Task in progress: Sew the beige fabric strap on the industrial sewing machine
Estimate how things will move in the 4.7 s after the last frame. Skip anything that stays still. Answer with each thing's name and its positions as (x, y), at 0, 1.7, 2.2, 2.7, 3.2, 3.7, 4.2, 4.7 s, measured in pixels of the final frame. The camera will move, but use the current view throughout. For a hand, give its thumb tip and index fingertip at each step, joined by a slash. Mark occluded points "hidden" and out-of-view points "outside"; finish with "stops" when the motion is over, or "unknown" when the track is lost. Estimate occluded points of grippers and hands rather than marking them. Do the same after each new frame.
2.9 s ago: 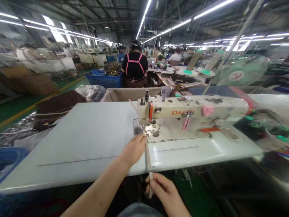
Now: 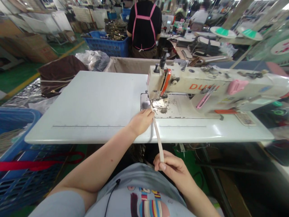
right hand: (159, 164)/(156, 173) (163, 164)/(155, 175) (157, 163)/(153, 171) (159, 160)/(155, 169) (159, 155)/(151, 156) (158, 159)/(155, 170) stops

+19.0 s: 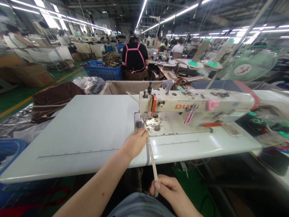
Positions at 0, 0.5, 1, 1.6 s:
right hand: (153, 181)/(151, 195) (154, 181)/(150, 195) (153, 184)/(150, 194) (153, 177)/(150, 185)

